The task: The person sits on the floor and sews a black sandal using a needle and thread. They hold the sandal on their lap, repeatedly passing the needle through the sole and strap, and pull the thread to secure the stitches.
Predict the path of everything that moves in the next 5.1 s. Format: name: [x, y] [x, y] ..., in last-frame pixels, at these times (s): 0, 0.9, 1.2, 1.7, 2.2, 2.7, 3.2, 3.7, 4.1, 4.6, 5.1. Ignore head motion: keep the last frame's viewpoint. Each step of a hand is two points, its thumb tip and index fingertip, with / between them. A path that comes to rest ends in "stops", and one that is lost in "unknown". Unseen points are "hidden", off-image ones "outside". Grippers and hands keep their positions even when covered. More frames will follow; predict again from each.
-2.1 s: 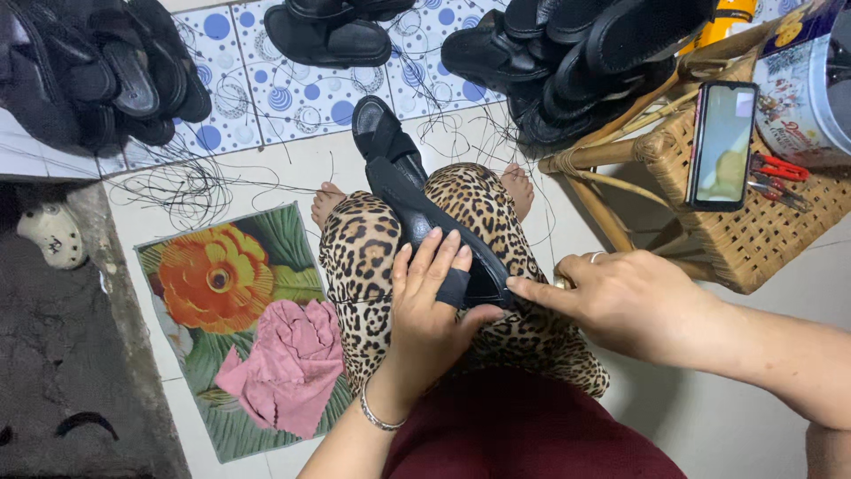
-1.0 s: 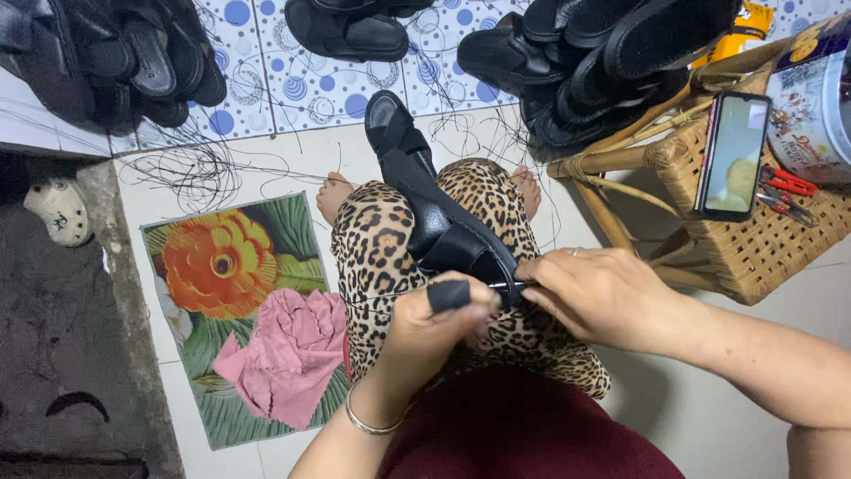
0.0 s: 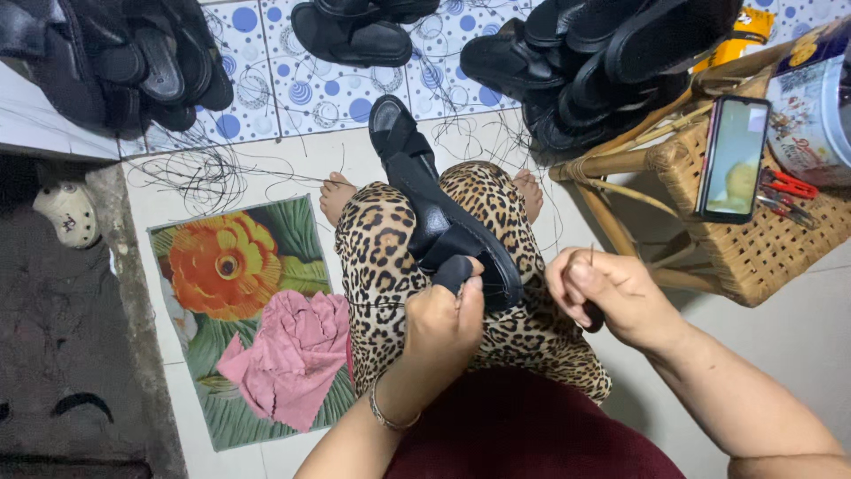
black sandal: [455, 236] [453, 240] [452, 234] [452, 234] [452, 234] [452, 234] [452, 234] [452, 234] [447, 226] [440, 226] [447, 236]
sewing awl with needle: [590, 299] [585, 337] hidden hidden hidden [564, 275] [569, 255] [530, 285] [521, 286] [511, 288] [519, 283]
black sewing thread: [512, 291] [534, 305] [492, 317] [509, 293] [483, 289] [459, 286] [429, 298] [435, 295] [422, 296] [405, 297] [388, 298]
left hand: [473, 276]/[479, 266] [444, 283]/[447, 270] [478, 330]/[497, 305] [460, 318]/[477, 301] [433, 310]/[460, 304] [327, 254]/[367, 256] [341, 295]/[351, 293] [408, 276]/[381, 251] [506, 306]/[472, 249] [509, 308]/[474, 253] [476, 329]/[487, 318]
right hand: [578, 264]/[573, 301] [546, 312]/[536, 331] [501, 317]/[486, 304] [546, 274]/[541, 278] [549, 267]/[540, 234] [555, 236]/[541, 274] [552, 287]/[528, 226] [563, 298]/[515, 280] [588, 304]/[523, 279] [539, 294]/[524, 287] [531, 294]/[525, 280]

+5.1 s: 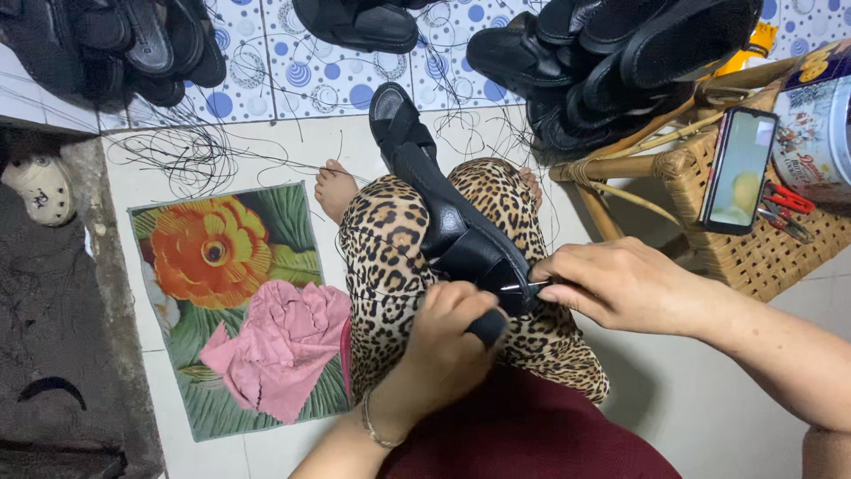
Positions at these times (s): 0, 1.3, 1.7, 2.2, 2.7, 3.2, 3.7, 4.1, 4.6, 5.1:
sewing awl with needle: [535, 285] [649, 273] [603, 291] [597, 286] [590, 281] [582, 275] [572, 309] [565, 285] [558, 264] [540, 288]
black sewing thread: [399, 294] [569, 277] [519, 285] [504, 303] [492, 294] [481, 285] [420, 303] [378, 315] hidden hidden
left hand: [490, 330]/[501, 319] [479, 278]/[484, 256] [489, 272]/[493, 248] [498, 306]/[492, 270] [488, 321]/[485, 335] [315, 246]/[356, 252] [521, 304]/[506, 275] [311, 292]/[330, 329] [305, 303]/[282, 311] [516, 354]/[477, 273]
right hand: [547, 297]/[541, 282] [653, 288]/[611, 248] [589, 266]/[581, 292] [517, 313]/[505, 303] [650, 187]/[657, 156] [557, 273]/[548, 290] [528, 308]/[525, 312] [476, 273]/[467, 243] [558, 285]/[536, 247] [559, 343]/[521, 317]

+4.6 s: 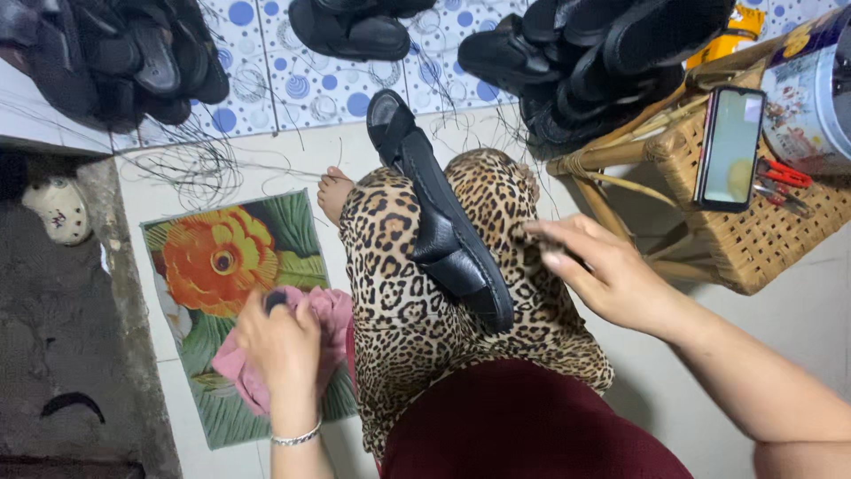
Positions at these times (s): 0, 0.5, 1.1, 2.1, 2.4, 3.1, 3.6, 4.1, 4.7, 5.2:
sewing awl with needle: [548, 245] [533, 270] [517, 297] [524, 299] [547, 299] [563, 294] [626, 258] [690, 221] [571, 309] [555, 271]
black sewing thread: hidden hidden hidden [396, 326] [426, 319] [494, 305] [537, 278] [582, 251] [360, 303] [508, 291]
left hand: [309, 302]/[288, 311] [511, 335]/[470, 258] [512, 327]/[474, 255] [482, 317]/[487, 311] [494, 322]/[490, 328] [475, 296]/[469, 264] [481, 313]/[473, 278] [455, 322]/[448, 334] [297, 276]/[326, 283] [374, 272]/[393, 277]
right hand: [548, 265]/[526, 231] [555, 325]/[516, 301] [545, 304]/[525, 306] [527, 309]/[521, 291] [568, 320]/[522, 300] [540, 295]/[545, 315] [507, 321]/[489, 315] [657, 194]/[657, 205] [531, 311]/[527, 314] [532, 247]/[529, 275]

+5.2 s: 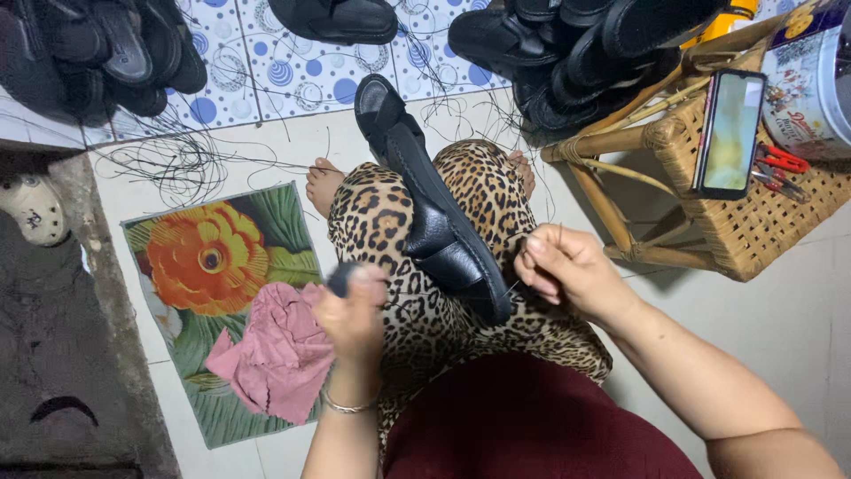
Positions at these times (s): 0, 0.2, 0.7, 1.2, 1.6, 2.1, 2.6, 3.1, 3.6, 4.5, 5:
sewing awl with needle: [556, 266] [551, 298] [531, 295] [521, 289] [512, 284] [518, 281] [516, 282] [517, 277] [597, 258] [594, 305] [663, 321]
black sewing thread: [508, 287] hidden hidden hidden hidden hidden hidden hidden [506, 271] [485, 285] [605, 273]
left hand: [368, 270]/[388, 275] [489, 333]/[495, 326] [303, 279]/[288, 272] [515, 317]/[472, 255] [511, 325]/[470, 248] [475, 306]/[466, 297] [480, 357]/[484, 327] [483, 307]/[478, 294] [455, 288]/[449, 284] [417, 274]/[411, 248] [492, 301]/[490, 277]
right hand: [532, 241]/[528, 270] [510, 301]/[503, 298] [548, 306]/[507, 282] [575, 298]/[513, 279] [516, 289]/[516, 290] [519, 294]/[506, 275] [521, 298]/[506, 277] [539, 300]/[516, 281] [579, 281]/[548, 244] [567, 265]/[588, 291] [721, 291]/[717, 313]

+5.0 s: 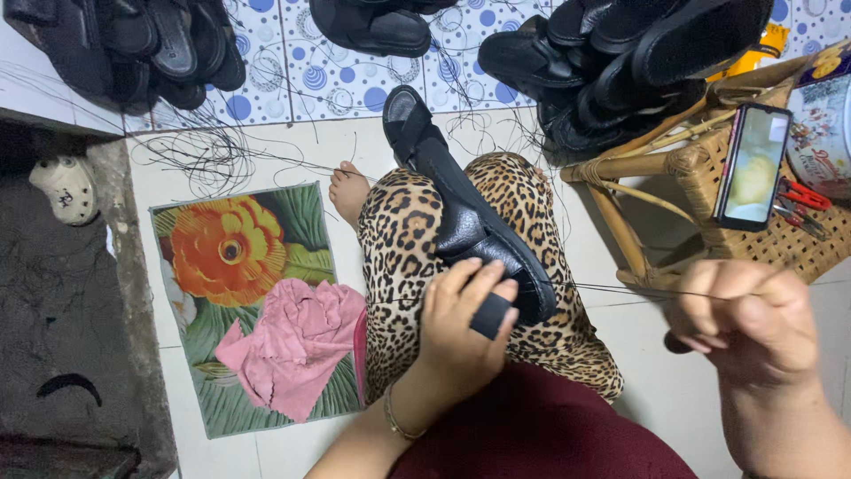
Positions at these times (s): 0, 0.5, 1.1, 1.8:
black sandal: [483, 232] [475, 234] [475, 234] [463, 239]
sewing awl with needle: [681, 339] [676, 283] [672, 233] [510, 325]
left hand: [511, 308]/[511, 284] [534, 318]/[531, 316] [265, 309]/[258, 330] [482, 333]/[449, 355]

